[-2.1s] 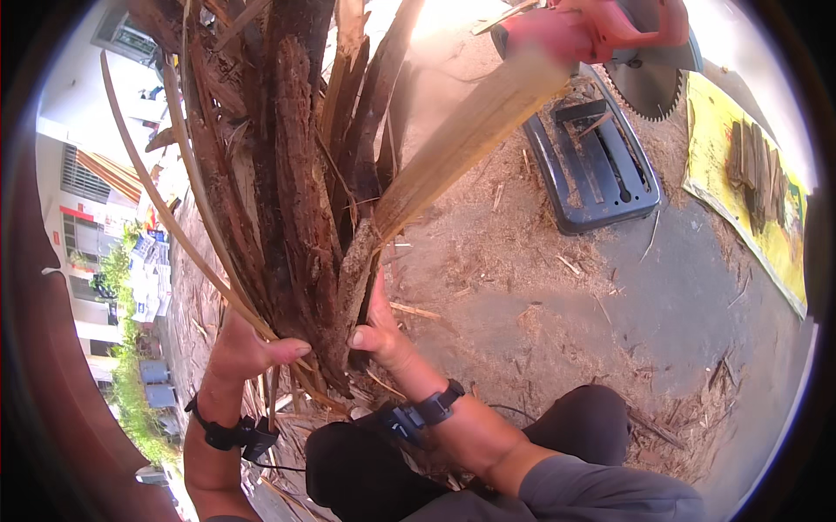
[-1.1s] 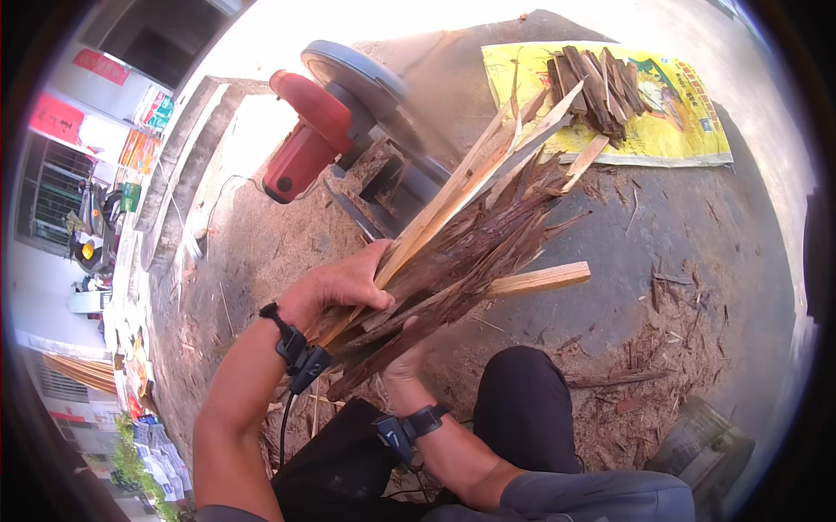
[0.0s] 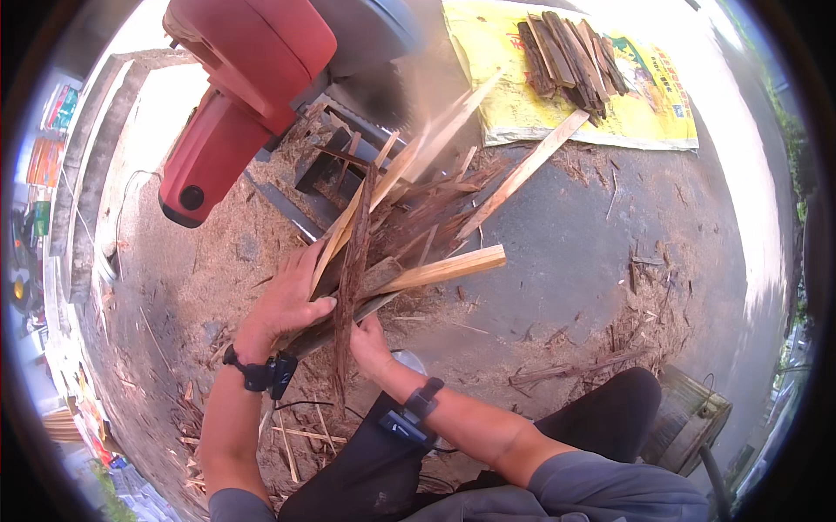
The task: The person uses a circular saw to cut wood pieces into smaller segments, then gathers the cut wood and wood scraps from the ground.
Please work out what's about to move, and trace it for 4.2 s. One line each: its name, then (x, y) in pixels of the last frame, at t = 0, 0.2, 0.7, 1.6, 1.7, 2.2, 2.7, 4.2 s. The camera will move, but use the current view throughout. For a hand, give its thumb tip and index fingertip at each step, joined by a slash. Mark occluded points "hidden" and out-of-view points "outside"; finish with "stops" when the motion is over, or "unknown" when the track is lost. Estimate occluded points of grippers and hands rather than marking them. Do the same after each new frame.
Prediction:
bundle of wood and bark strips: (385, 235) (379, 235) (352, 228) (348, 212) (352, 207) (337, 214) (344, 203) (321, 231)
long flat pale wood slat: (522, 176) (518, 172) (493, 166) (493, 166) (493, 158) (521, 141) (451, 248) hidden
left hand: (331, 311)/(324, 244) (359, 321)/(324, 240) (335, 269)/(320, 210) (338, 256)/(312, 197) (342, 256)/(312, 195) (338, 253)/(307, 193) (348, 248)/(309, 189) (364, 250)/(323, 187)
right hand: (338, 312)/(349, 295) (350, 310)/(351, 291) (355, 279)/(356, 285) (500, 194)/(493, 192) (495, 173)/(490, 171) (547, 128)/(543, 130) (449, 272)/(449, 274) (664, 41)/(658, 31)

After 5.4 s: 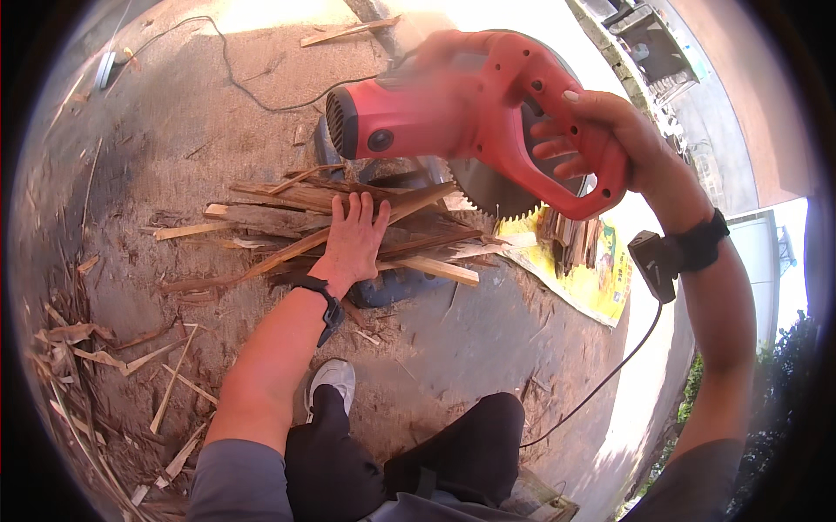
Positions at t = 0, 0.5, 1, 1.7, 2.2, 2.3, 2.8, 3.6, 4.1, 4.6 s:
bundle of wood and bark strips: (359, 228) (359, 227) (360, 229) (362, 225) (349, 230) (341, 227) (309, 230) (309, 242) (338, 232) (389, 233)
red circular chop saw: (483, 115) (484, 114) (488, 117) (490, 124) (471, 164) (469, 163) (457, 187) (472, 197) (462, 189) (506, 126)
left hand: (368, 264)/(381, 202) (369, 264)/(381, 203) (369, 263)/(381, 202) (366, 262)/(378, 198) (369, 261)/(383, 193) (371, 259)/(385, 191) (375, 255)/(388, 202) (377, 246)/(365, 201) (368, 252)/(359, 203) (364, 259)/(355, 201)
right hand: (566, 92)/(533, 107) (550, 88)/(524, 95) (552, 80)/(528, 93) (544, 95)/(523, 89) (532, 181)/(516, 151) (532, 189)/(515, 158) (514, 235)/(511, 202) (520, 226)/(511, 201) (516, 216)/(508, 185) (669, 162)/(668, 123)

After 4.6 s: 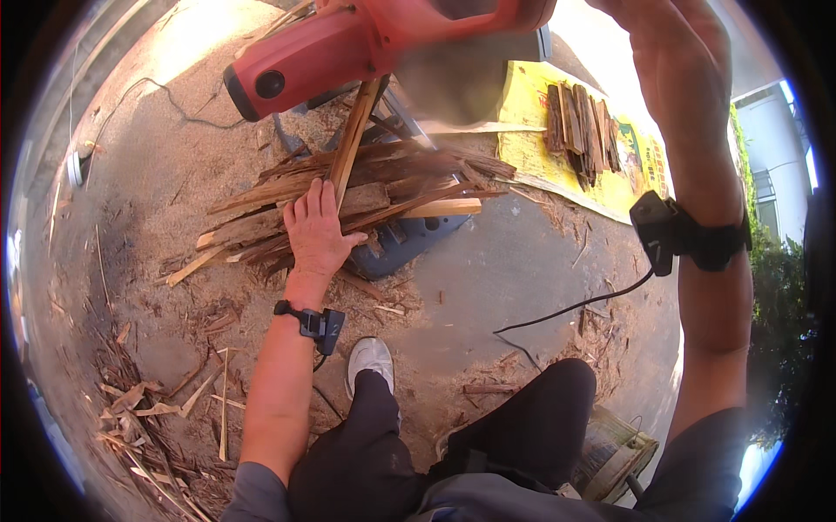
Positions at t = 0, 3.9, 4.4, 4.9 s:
bundle of wood and bark strips: (359, 198) (337, 216) stops
red circular chop saw: (398, 33) hidden hidden (361, 13)
long pointed yellowish wood strip: hidden (368, 229) (397, 221) (364, 224)
left hand: (357, 233)/(325, 180) (275, 301)/(264, 272) (355, 258)/(365, 212) (279, 271)/(289, 202)

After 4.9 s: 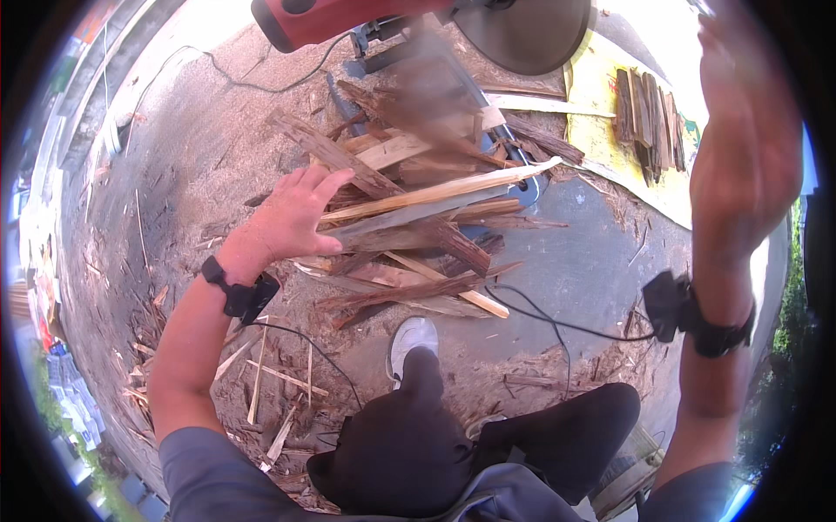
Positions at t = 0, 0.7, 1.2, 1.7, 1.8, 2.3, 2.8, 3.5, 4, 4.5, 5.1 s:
bundle of wood and bark strips: (405, 202) (428, 198) (421, 205) (420, 208) (418, 207) (431, 209) (492, 234) (503, 204) (497, 172) (486, 142) (489, 140)
long pointed yellowish wood strip: (425, 196) (425, 196) (424, 200) (422, 202) (420, 201) (407, 175) (479, 219) (482, 201) (502, 159) (487, 112) (503, 104)
left hand: (333, 243)/(349, 169) (406, 142)/(413, 84) (394, 147)/(395, 82) (397, 161)/(387, 104) (391, 168)/(384, 108) (392, 186)/(382, 148) (499, 199)/(483, 169) (432, 320)/(449, 236) (448, 229)/(487, 192) (448, 190)/(475, 150) (474, 202)/(478, 129)
right hand: (695, 129)/(707, 57) (437, 297)/(439, 301) (439, 264)/(438, 256) (441, 263)/(438, 249) (440, 262)/(438, 247) (455, 233)/(464, 222) (542, 246)/(529, 223) (567, 218)/(557, 209) (574, 189)/(562, 185) (546, 159)/(546, 162) (516, 159)/(532, 167)

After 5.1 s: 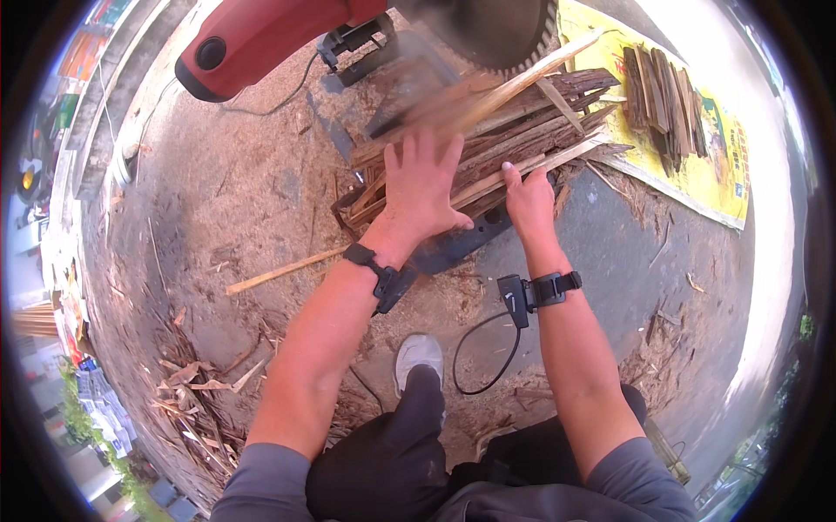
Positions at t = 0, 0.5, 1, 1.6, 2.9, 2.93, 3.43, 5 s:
bundle of wood and bark strips: (477, 144) (474, 134) (472, 130) (492, 139) (456, 155) (456, 156) (467, 155) (426, 186)
red circular chop saw: (353, 23) (353, 23) (353, 23) (353, 23) (379, 5) outside outside (453, 91)
left hand: (462, 214)/(457, 135) (456, 217)/(460, 140) (462, 190)/(458, 123) (457, 182)/(445, 119) (454, 169)/(452, 128) (452, 170)/(450, 129) (455, 163)/(452, 128) (450, 139)/(448, 113)
right hand: (507, 162)/(528, 167) (490, 160)/(511, 164) (491, 158)/(513, 159) unknown

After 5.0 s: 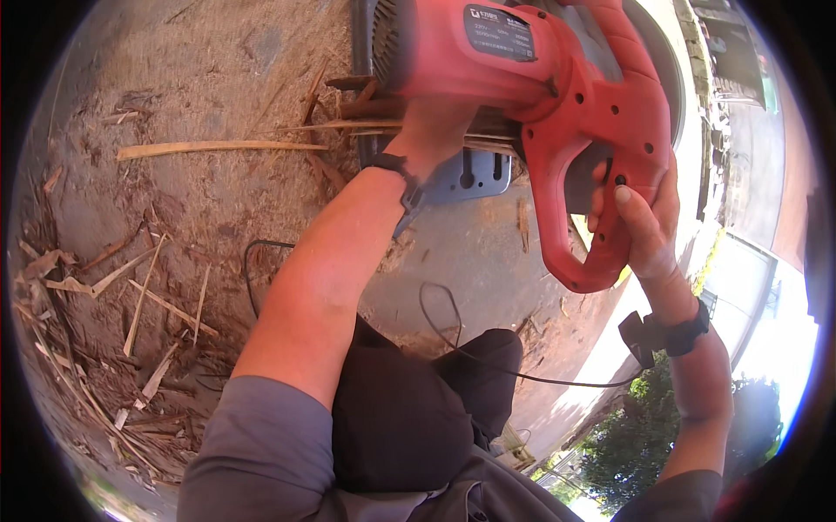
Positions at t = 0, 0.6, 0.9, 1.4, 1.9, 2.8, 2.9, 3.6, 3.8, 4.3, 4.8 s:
bundle of wood and bark strips: (398, 124) (365, 126) (358, 123) (426, 106) (442, 111) (431, 195) (433, 225) (644, 258) (645, 239) stops
red circular chop saw: (549, 91) (531, 106) (521, 100) (614, 52) (635, 31) stops
left hand: (467, 103)/(483, 82) (451, 117)/(460, 104) (448, 124)/(460, 95) (442, 136)/(454, 94) (433, 100)/(399, 45) (419, 227)/(415, 154) (412, 276)/(420, 191) (527, 324)/(579, 286) (454, 300)/(486, 271) (367, 168)/(363, 146) (353, 174)/(361, 144)
right hand: (622, 186)/(630, 127) (581, 197)/(596, 146) (567, 202)/(587, 151) (771, 98)/(731, 52) (509, 251)/(513, 228) (440, 212)/(437, 194) (424, 259)/(432, 227) (656, 284)/(645, 261) (668, 292)/(652, 286) (620, 304)/(613, 299) (593, 262)/(591, 238)

